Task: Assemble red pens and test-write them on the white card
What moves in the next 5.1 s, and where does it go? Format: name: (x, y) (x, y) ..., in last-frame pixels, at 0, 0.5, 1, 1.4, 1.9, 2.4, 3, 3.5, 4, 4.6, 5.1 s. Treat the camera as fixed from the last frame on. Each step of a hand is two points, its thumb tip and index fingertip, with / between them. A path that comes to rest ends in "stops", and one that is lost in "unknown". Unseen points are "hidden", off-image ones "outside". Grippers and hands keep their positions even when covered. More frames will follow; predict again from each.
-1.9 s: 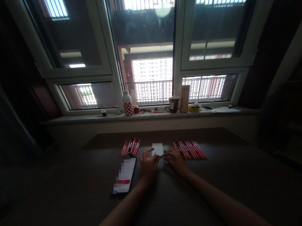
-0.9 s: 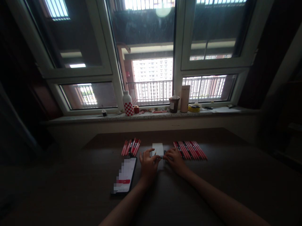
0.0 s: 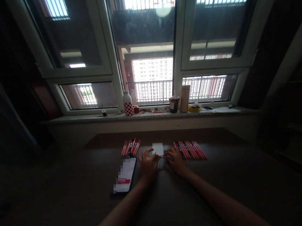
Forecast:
right hand: (165, 157)/(163, 157) (164, 156)/(163, 157) (164, 156)/(163, 156) (166, 155)/(162, 150) (168, 159)/(163, 158) (169, 156)/(166, 156) (168, 155)/(165, 155) (166, 157)/(163, 156) (165, 157)/(162, 157) (166, 154)/(164, 153) (168, 150)/(169, 149)

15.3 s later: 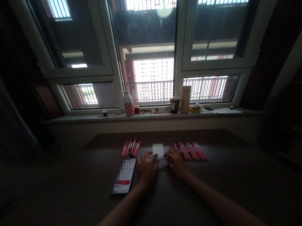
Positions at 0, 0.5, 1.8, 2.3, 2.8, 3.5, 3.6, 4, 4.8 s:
left hand: (157, 160)/(158, 155) (157, 160)/(158, 158) (155, 160)/(157, 160) (152, 161)/(156, 161) (156, 159)/(157, 157) (156, 162)/(154, 160) (156, 162)/(154, 160) (154, 159)/(154, 158) (152, 158)/(153, 156)

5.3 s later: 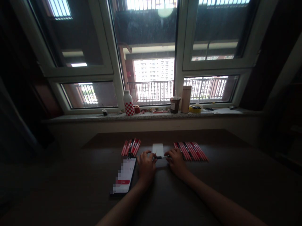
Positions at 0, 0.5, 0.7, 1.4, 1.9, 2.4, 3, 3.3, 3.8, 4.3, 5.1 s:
red pen barrel: (165, 157) (163, 158) (163, 158) (166, 155) (166, 156) (166, 155) (167, 155) (167, 155) (167, 155) (168, 154) (172, 152)
black pen grip sleeve: (159, 158) (158, 159) (158, 159) (160, 156) (160, 156) (160, 155) (160, 155) (161, 155) (161, 155) (162, 152) (166, 150)
left hand: (155, 159)/(156, 157) (156, 160)/(157, 158) (156, 161)/(157, 159) (154, 159)/(154, 156) (154, 161)/(152, 161) (154, 161)/(152, 158) (154, 161)/(153, 159) (154, 161)/(153, 160) (153, 160)/(152, 160) (151, 158)/(151, 158) (149, 158)/(150, 158)
right hand: (169, 158)/(165, 157) (167, 159)/(163, 158) (167, 159)/(163, 158) (169, 156)/(166, 155) (169, 156)/(166, 155) (169, 156)/(166, 155) (170, 156)/(167, 155) (170, 156)/(167, 156) (169, 156)/(167, 156) (171, 154)/(169, 154) (176, 153)/(173, 152)

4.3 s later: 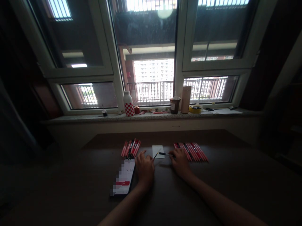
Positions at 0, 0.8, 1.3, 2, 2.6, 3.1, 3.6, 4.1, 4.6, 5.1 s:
black pen grip sleeve: (162, 153) (167, 151) (168, 153) (161, 158) (160, 157) (160, 157) (160, 158) (159, 159) (160, 156) (161, 156)
right hand: (171, 155)/(169, 155) (176, 154)/(173, 153) (179, 153)/(174, 151) (171, 158)/(166, 156) stops

